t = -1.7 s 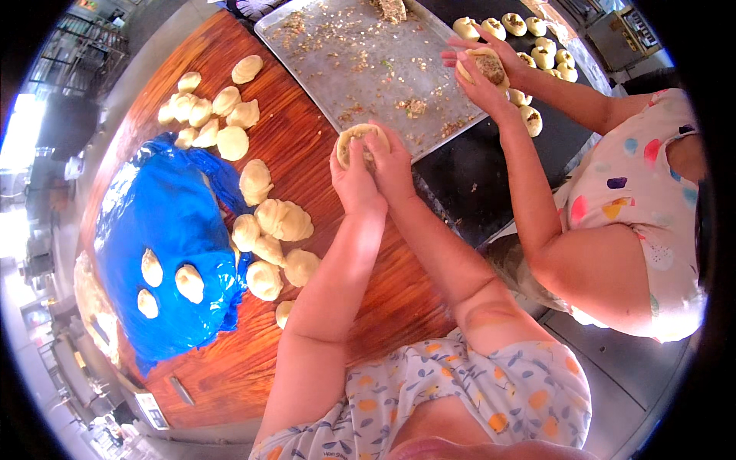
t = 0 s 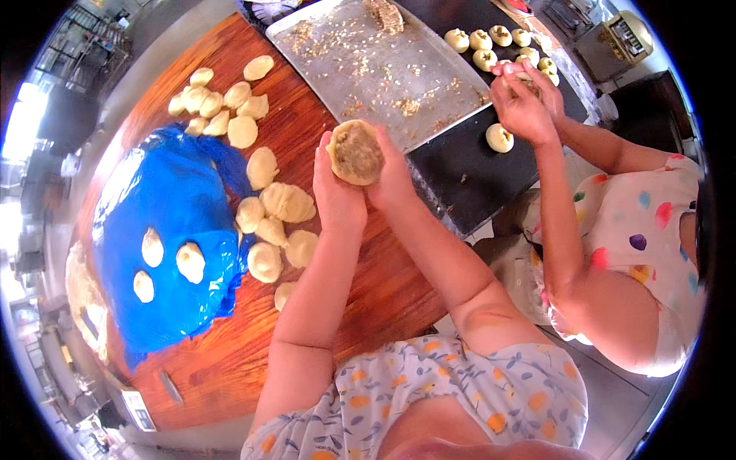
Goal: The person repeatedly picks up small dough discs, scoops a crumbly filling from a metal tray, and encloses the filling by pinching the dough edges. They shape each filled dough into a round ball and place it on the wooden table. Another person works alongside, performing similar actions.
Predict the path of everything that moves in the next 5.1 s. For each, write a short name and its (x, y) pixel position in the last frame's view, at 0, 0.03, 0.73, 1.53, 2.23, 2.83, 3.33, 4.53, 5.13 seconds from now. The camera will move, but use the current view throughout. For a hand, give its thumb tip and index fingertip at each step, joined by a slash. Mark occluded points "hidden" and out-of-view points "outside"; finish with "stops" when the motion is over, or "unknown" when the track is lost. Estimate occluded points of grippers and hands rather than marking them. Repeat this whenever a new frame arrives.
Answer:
filled dough bun: (355, 153) (355, 160) (277, 313) (273, 360) (268, 342) (273, 340) (262, 338) (273, 351) (276, 346)
left hand: (327, 147)/(332, 132) (322, 154)/(329, 139) (256, 311)/(254, 291) (254, 361)/(237, 343) (240, 335)/(246, 318) (257, 338)/(251, 319) (248, 338)/(241, 322) (254, 342)/(249, 325) (260, 337)/(257, 320)
right hand: (376, 129)/(358, 121) (374, 134)/(357, 126) (276, 305)/(271, 277) (263, 342)/(252, 329) (258, 332)/(255, 307) (264, 333)/(256, 316) (262, 328)/(256, 305) (270, 339)/(253, 330) (275, 345)/(268, 317)

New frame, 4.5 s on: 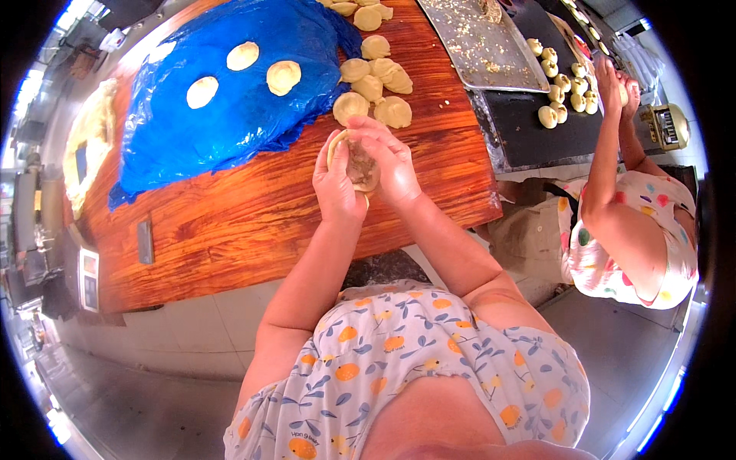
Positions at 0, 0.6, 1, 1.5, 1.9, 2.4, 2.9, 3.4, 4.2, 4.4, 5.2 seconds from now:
filled dough bun: (354, 161) (357, 162) (364, 163) (362, 168) (364, 174) (363, 171) (364, 162) (372, 161) (368, 164) (363, 164) (363, 170)
left hand: (341, 143)/(337, 131) (345, 145)/(343, 135) (343, 146)/(347, 135) (355, 148)/(358, 141) (372, 162)/(367, 151) (360, 147)/(367, 143) (357, 153)/(361, 139) (358, 148)/(363, 130) (366, 151)/(369, 133) (375, 159)/(371, 135) (375, 172)/(366, 138)
right hand: (366, 140)/(354, 124) (371, 145)/(369, 124) (372, 145)/(369, 130) (365, 208)/(365, 133) (356, 204)/(357, 134) (350, 194)/(361, 126) (355, 192)/(371, 121) (356, 183)/(375, 125) (358, 186)/(361, 126) (352, 184)/(361, 123) (350, 188)/(366, 129)

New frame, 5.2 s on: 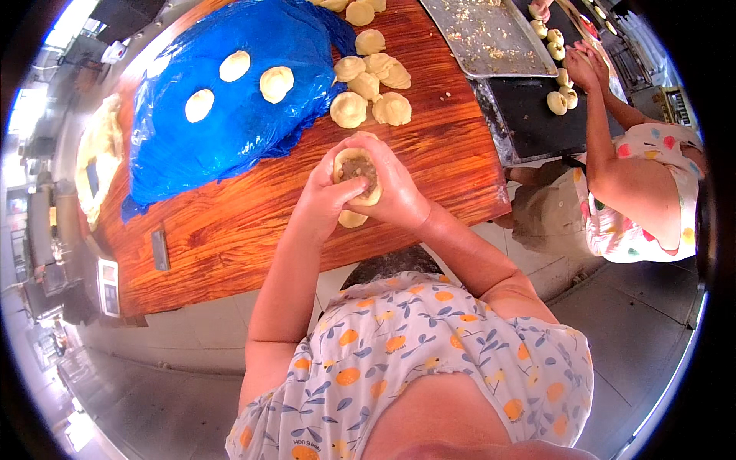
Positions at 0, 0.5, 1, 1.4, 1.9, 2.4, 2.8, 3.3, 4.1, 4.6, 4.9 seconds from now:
filled dough bun: (357, 177) (357, 177) (347, 177) (359, 180) (361, 188) (351, 202) (349, 185) (339, 197) (333, 198) (341, 206) (345, 194)
left hand: (367, 179)/(359, 143) (360, 178)/(359, 141) (303, 158)/(348, 146) (315, 150)/(358, 141) (323, 160)/(324, 140) (334, 169)/(338, 157) (291, 161)/(287, 150) (340, 192)/(344, 164) (307, 179)/(336, 167) (334, 194)/(343, 164) (314, 177)/(338, 155)
right hand: (346, 195)/(356, 135) (344, 194)/(357, 137) (338, 208)/(349, 134) (343, 200)/(347, 150) (343, 204)/(356, 164) (337, 209)/(348, 178) (335, 200)/(353, 161) (330, 222)/(326, 163) (324, 221)/(318, 166) (334, 222)/(328, 181) (331, 223)/(335, 178)

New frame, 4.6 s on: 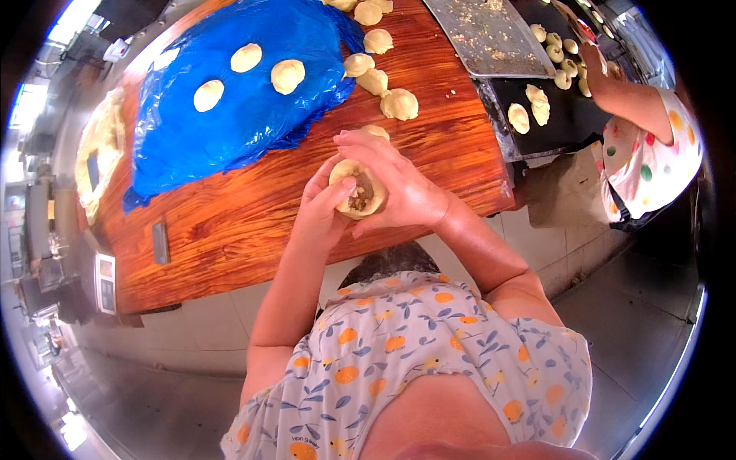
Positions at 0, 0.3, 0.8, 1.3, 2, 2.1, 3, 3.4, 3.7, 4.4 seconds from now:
filled dough bun: (358, 189) (362, 177) (361, 185) (357, 194) (364, 177) (366, 180) (378, 167) (378, 163) (383, 158) (387, 165)
left hand: (352, 176)/(359, 149) (332, 159)/(354, 141) (308, 163)/(356, 143) (306, 164)/(356, 146) (308, 149)/(366, 125) (310, 154)/(359, 129) (317, 133)/(363, 104) (316, 118)/(374, 95) (304, 132)/(365, 97) (324, 124)/(384, 109)
right hand: (350, 205)/(348, 161) (347, 205)/(355, 158) (347, 210)/(348, 166) (347, 207)/(345, 171) (352, 197)/(358, 171) (352, 196)/(361, 175) (378, 158)/(373, 136) (375, 168)/(366, 130) (372, 177)/(375, 104) (399, 157)/(387, 140)

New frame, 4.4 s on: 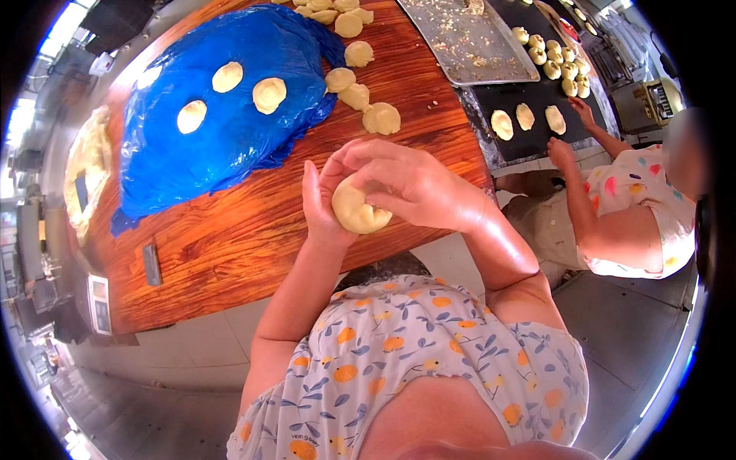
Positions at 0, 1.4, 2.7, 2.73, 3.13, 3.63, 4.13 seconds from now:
filled dough bun: (361, 204) (347, 199) (380, 157) (379, 160) (401, 171) (523, 121) (543, 110)
left hand: (298, 162)/(357, 141) (310, 163)/(349, 139) (278, 146)/(312, 112) (290, 141)/(317, 109) (372, 117)/(377, 109) (328, 130)/(339, 125) (325, 126)/(324, 121)
right hand: (372, 197)/(359, 184) (330, 219)/(322, 161) (395, 127)/(376, 119) (394, 128)/(375, 122) (390, 156)/(379, 143) (532, 122)/(525, 115) (552, 102)/(557, 107)

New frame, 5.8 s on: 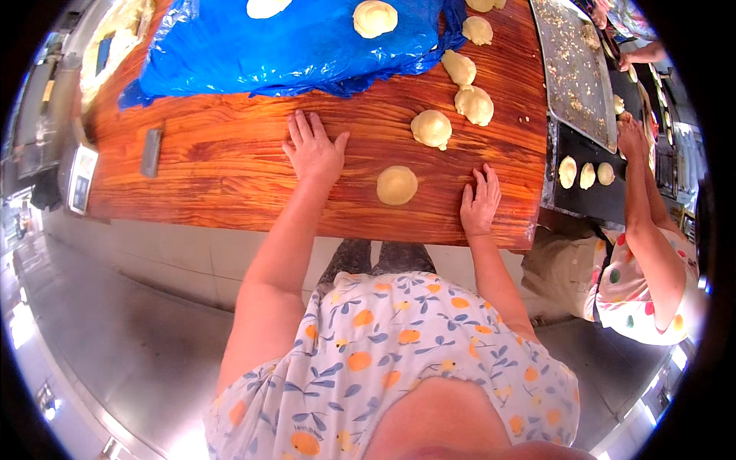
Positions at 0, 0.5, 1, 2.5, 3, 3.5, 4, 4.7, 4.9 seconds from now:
round dough disc: (324, 158) (321, 170) (313, 168) (394, 149) (482, 120) (495, 121) (487, 137) (494, 127) (504, 115)
clump of crumbly filling: hidden hidden hidden (587, 37) (587, 37) (587, 37) (584, 36) (579, 60) (581, 71)
left hand: (340, 132)/(310, 113) (346, 138)/(325, 110) (364, 148)/(344, 112) (379, 162)/(378, 137) (465, 107)/(471, 102) (491, 112)/(489, 113) (486, 129)/(475, 132) (492, 121)/(486, 119) (502, 106)/(496, 101)
right hand: (469, 185)/(475, 170) (468, 187)/(475, 169) (469, 187)/(476, 170) (416, 158)/(395, 141) (499, 123)/(482, 108) (574, 45)/(582, 51) (578, 34)/(593, 42) (579, 56)/(577, 59) (582, 71)/(578, 70)

